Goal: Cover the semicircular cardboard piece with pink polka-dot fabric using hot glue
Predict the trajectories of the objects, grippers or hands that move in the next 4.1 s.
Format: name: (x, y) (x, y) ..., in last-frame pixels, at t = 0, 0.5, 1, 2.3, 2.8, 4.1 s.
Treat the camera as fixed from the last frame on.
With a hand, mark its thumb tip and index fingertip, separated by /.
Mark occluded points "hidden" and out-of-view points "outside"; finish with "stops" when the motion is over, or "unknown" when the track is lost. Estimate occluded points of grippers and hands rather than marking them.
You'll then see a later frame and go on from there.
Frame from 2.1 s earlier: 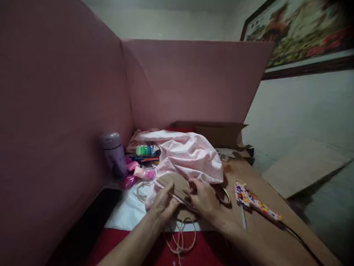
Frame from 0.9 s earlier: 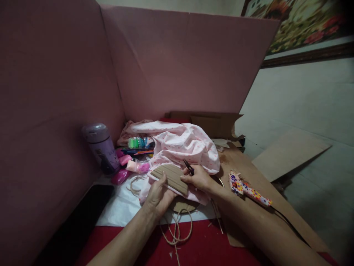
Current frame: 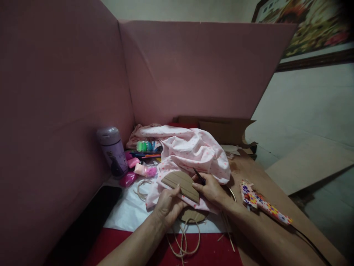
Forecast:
dark blue thread snips: (200, 177) (199, 179) (198, 180) hidden (200, 200) (213, 234)
left hand: (182, 184)/(186, 177) (181, 184)/(183, 179) (179, 181)/(183, 175) (177, 179)/(180, 173) (178, 179)/(182, 176) (177, 180)/(178, 173)
right hand: (193, 185)/(192, 183) (192, 185)/(191, 184) (192, 183)/(191, 182) (193, 210)/(189, 206) (196, 200)/(193, 199) (210, 211)/(200, 222)

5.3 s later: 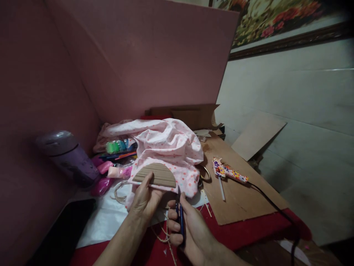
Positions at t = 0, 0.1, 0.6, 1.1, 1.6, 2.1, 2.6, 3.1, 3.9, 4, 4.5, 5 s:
dark blue thread snips: (180, 216) (181, 216) (181, 209) (182, 209) (182, 211) (182, 210) (182, 212) (183, 208) (182, 210) (183, 210) (183, 203) (185, 200)
right hand: (182, 192)/(172, 202) (183, 192)/(172, 203) (183, 191)/(174, 202) (184, 191)/(175, 203) (184, 192)/(175, 202) (183, 190)/(174, 200) (183, 192)/(174, 203) (184, 189)/(175, 199) (185, 189)/(177, 200) (184, 190)/(177, 200) (186, 187)/(178, 199) (185, 184)/(177, 194)

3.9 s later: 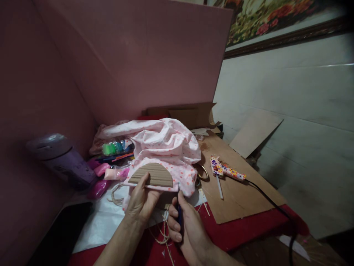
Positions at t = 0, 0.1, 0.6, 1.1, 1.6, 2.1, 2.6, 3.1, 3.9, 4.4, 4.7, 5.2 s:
semicircular cardboard piece: (153, 175) (153, 175) (153, 175) (153, 175) (153, 176) (151, 175) (153, 175) (152, 175) (149, 174) (147, 172) stops
dark blue thread snips: (179, 211) (180, 211) (181, 204) (182, 201) (185, 200) (183, 200) (183, 194) (184, 192) (184, 198) (187, 193) (177, 171) (174, 152)
left hand: (150, 173)/(150, 164) (151, 173)/(150, 164) (151, 173)/(150, 164) (151, 173)/(152, 165) (151, 173)/(151, 165) (150, 173)/(151, 164) (150, 173)/(151, 165) (150, 173)/(149, 164) (147, 172)/(149, 163) (145, 170)/(146, 162) stops
right hand: (182, 190)/(174, 201) (182, 190)/(174, 200) (183, 187)/(176, 200) (182, 184)/(174, 195) (182, 184)/(177, 196) (180, 182)/(175, 196) (181, 179)/(177, 191) (180, 179)/(178, 192) (181, 180)/(176, 196) (182, 175)/(179, 191) (174, 187)/(178, 171) (180, 159)/(173, 155)

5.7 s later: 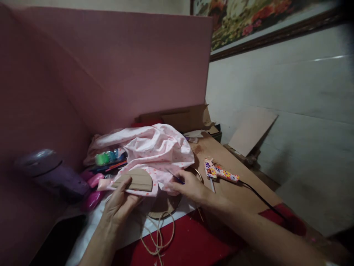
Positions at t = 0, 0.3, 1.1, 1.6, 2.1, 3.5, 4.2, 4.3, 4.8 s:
dark blue thread snips: (176, 178) (171, 208) (164, 211) (163, 206) (163, 201) (166, 199) (165, 194) stops
right hand: (168, 184)/(172, 184) (167, 191)/(164, 204) (160, 191)/(156, 205) (161, 186)/(158, 202) (161, 184)/(159, 197) (163, 183)/(162, 195) (163, 182)/(163, 194) (163, 184)/(164, 196) (163, 180)/(165, 195)

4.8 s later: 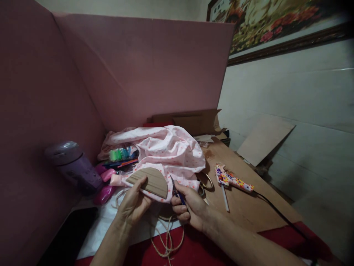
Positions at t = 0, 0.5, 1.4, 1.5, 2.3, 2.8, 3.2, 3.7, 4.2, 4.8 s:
dark blue thread snips: (178, 194) (179, 195) (177, 191) (177, 190) (175, 188) (174, 188) (174, 188) (174, 187) (174, 188) (172, 185)
right hand: (175, 181)/(178, 197) (175, 182)/(176, 196) (171, 179)/(173, 189) (170, 179)/(173, 189) (169, 176)/(173, 191) (168, 175)/(170, 188) (168, 176)/(172, 186) (168, 173)/(170, 188) (167, 174)/(169, 186) (166, 171)/(172, 184)

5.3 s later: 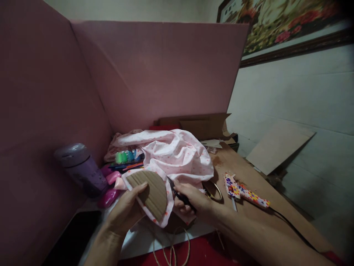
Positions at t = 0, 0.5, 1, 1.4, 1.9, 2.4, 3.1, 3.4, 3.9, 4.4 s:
dark blue thread snips: (180, 196) (177, 192) (180, 194) (178, 193) (175, 190) (177, 193) (183, 189) (178, 190) (179, 192) (179, 194)
right hand: (174, 179)/(177, 198) (170, 181)/(175, 190) (175, 180)/(175, 195) (171, 180)/(174, 195) (169, 181)/(175, 191) (170, 180)/(175, 193) (175, 192)/(179, 200) (163, 201)/(176, 200) (163, 203)/(162, 197) (163, 208)/(163, 198)

